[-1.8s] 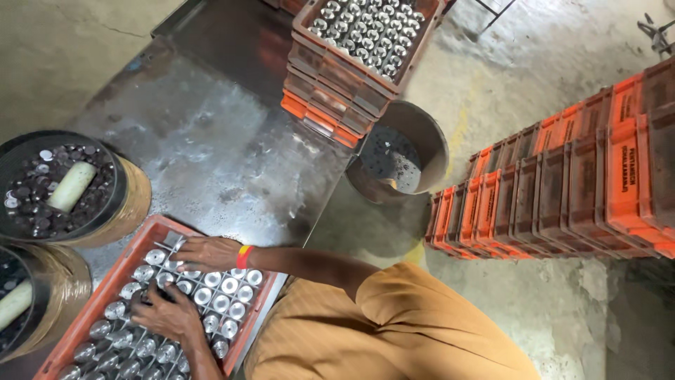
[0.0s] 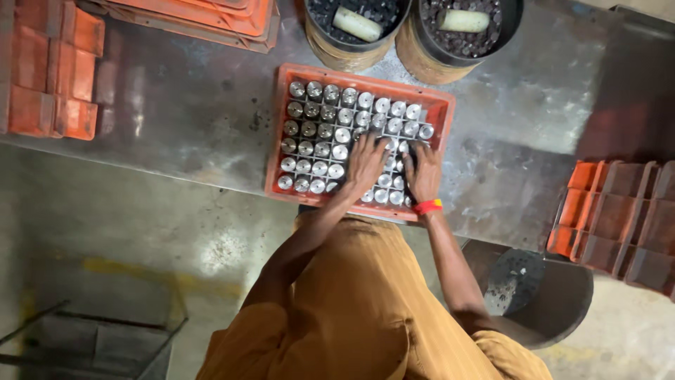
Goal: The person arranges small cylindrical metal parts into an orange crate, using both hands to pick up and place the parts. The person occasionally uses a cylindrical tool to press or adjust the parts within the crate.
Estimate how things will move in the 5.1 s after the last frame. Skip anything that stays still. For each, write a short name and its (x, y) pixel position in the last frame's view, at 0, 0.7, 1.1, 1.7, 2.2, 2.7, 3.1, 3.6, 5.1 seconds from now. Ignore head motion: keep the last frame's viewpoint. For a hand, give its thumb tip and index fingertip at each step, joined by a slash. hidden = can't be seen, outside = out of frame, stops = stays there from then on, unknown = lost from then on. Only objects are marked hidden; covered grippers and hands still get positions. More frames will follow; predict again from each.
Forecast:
silver metal cylinder: hidden hidden hidden hidden hidden (424, 152) (405, 155) hidden hidden
left hand: (390, 151)/(389, 136) (395, 138)/(383, 119) (399, 149)/(387, 134) (398, 149)/(386, 134) (390, 144)/(386, 130) (390, 140)/(384, 130) (380, 160)/(390, 140) (374, 169)/(376, 155) (378, 181)/(387, 166)
right hand: (406, 156)/(412, 144) (411, 150)/(411, 143) (403, 152)/(408, 141) (401, 151)/(406, 140) (402, 151)/(403, 135) (437, 147)/(438, 141) (402, 163)/(413, 151) (404, 170)/(404, 159) (404, 183)/(405, 169)

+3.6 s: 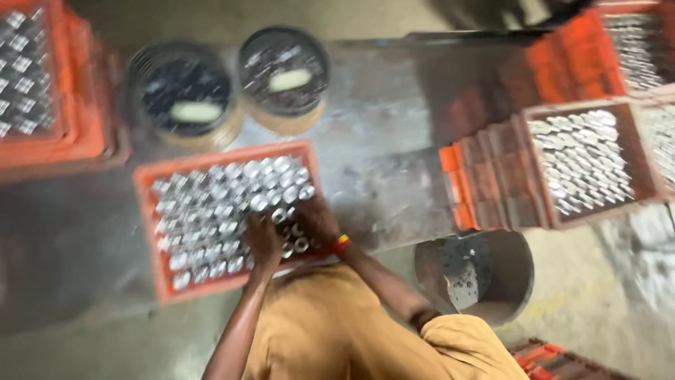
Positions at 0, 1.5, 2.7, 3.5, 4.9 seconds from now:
silver metal cylinder: hidden hidden (309, 238) (318, 237) (335, 235)
left hand: (273, 225)/(270, 212) (280, 235)/(282, 218) (288, 255)/(292, 240) (299, 248)/(291, 238) (312, 211)/(308, 208)
right hand: (298, 215)/(293, 206) (300, 227)/(295, 214) (307, 242)/(305, 233) (313, 247)/(311, 231) (329, 229)/(327, 227)

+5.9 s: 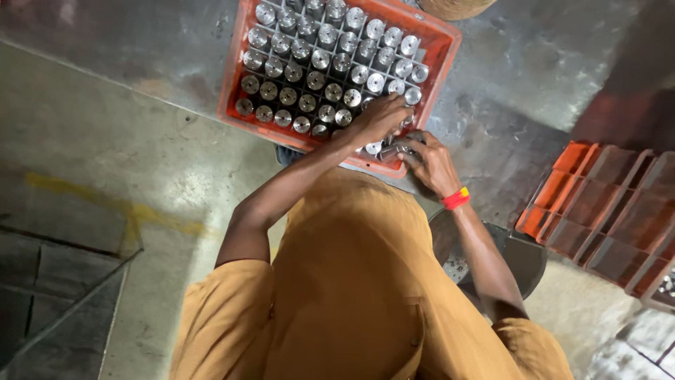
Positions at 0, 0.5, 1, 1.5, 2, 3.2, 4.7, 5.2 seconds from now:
orange crate of metal cylinders: (340, 76) (340, 76) (340, 76) (340, 76) (340, 76) (345, 71) (337, 58) (337, 58)
handful of small dark caps: hidden hidden hidden hidden hidden hidden outside (301, 127)
silver metal cylinder: hidden hidden (413, 123) (394, 138) hidden hidden hidden hidden
left hand: (399, 129)/(410, 114) (405, 107)/(410, 93) (419, 93)/(414, 78) (411, 102)/(418, 90) (381, 81)/(383, 66) (260, 93)/(253, 77) (225, 148)/(225, 141) (305, 113)/(313, 97)
right hand: (401, 158)/(398, 145) (408, 137)/(412, 128) (420, 124)/(429, 115) (393, 133)/(404, 118) (412, 76)/(428, 66) (422, 90)/(429, 64) outside (281, 112)/(284, 109)

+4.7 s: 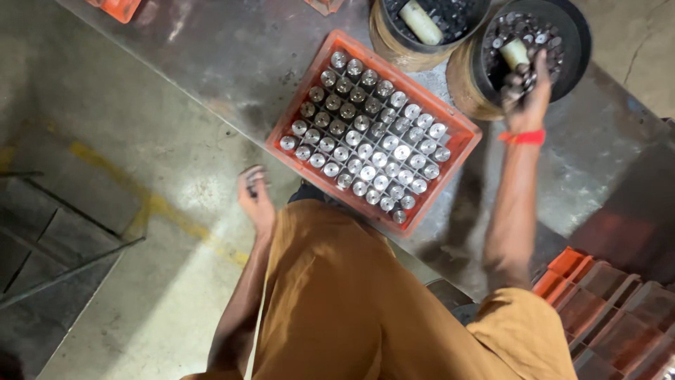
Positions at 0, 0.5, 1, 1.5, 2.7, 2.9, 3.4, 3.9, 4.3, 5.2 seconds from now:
handful of small dark caps: (519, 84) (331, 175) (296, 160) (280, 154) (291, 157) (301, 157) (319, 159) (308, 164) (317, 174) (332, 182)
left hand: (261, 175)/(263, 168) (336, 164)/(347, 152) (293, 142)/(308, 143) (272, 137)/(288, 133) (292, 140)/(302, 146) (297, 142)/(308, 148) (317, 143)/(331, 140) (306, 148)/(318, 148) (320, 158)/(335, 153) (335, 166)/(349, 160)
right hand: (540, 50)/(526, 55) (318, 160)/(321, 158) (329, 141)/(333, 135) (302, 152)/(307, 148) (319, 162)/(324, 157) (319, 164)/(324, 155) (324, 153)/(328, 143) (333, 172)/(335, 167) (337, 170)/(338, 161) (347, 176)/(350, 167)

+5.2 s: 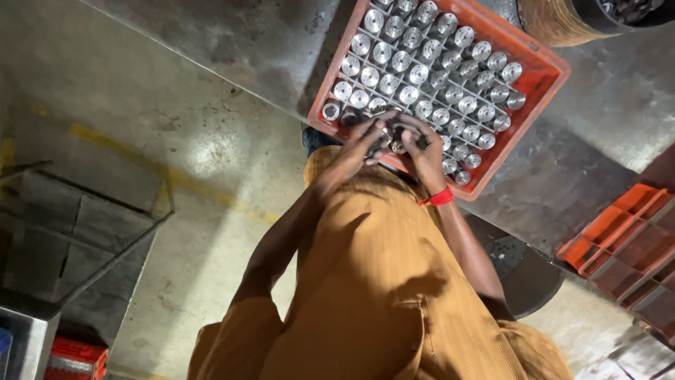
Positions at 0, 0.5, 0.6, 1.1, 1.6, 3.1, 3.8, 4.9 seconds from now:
handful of small dark caps: (379, 142) (367, 141) (368, 142) (392, 152) (392, 143) (400, 160) (438, 177) (392, 178)
left hand: (382, 124)/(395, 114) (368, 121)/(375, 122) (370, 121)/(377, 123) (401, 134)/(411, 134) (398, 124)/(407, 126) (397, 143)/(405, 146) (446, 161)/(451, 146) (392, 155)/(401, 162)
right hand: (396, 134)/(397, 123) (400, 151)/(403, 146) (397, 149)/(401, 143) (420, 147)/(422, 138) (417, 144)/(420, 139) (451, 169)/(453, 164) (452, 170)/(447, 161) (452, 174)/(456, 164)

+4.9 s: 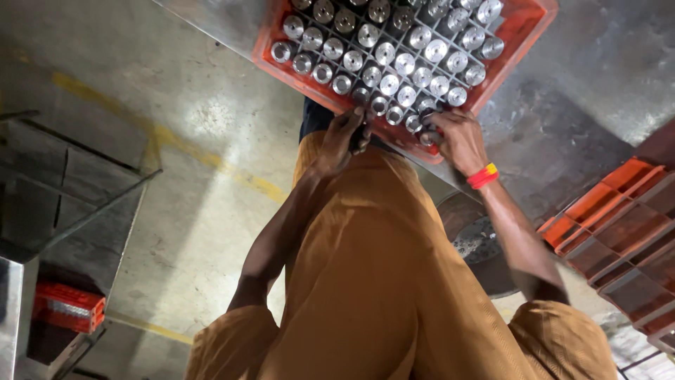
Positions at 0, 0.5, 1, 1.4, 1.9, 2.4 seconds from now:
handful of small dark caps: (359, 135) (322, 86) (276, 62) (320, 71) (296, 58) (299, 62)
left hand: (359, 109)/(369, 118) (319, 65)/(331, 67) (268, 26)/(280, 53) (307, 30)/(325, 50) (288, 36)/(301, 48) (305, 42)/(317, 41)
right hand: (425, 134)/(429, 122) (348, 77)/(351, 67) (313, 32)/(322, 26) (311, 62)/(315, 50) (351, 56)/(356, 50) (336, 49)/(342, 38)

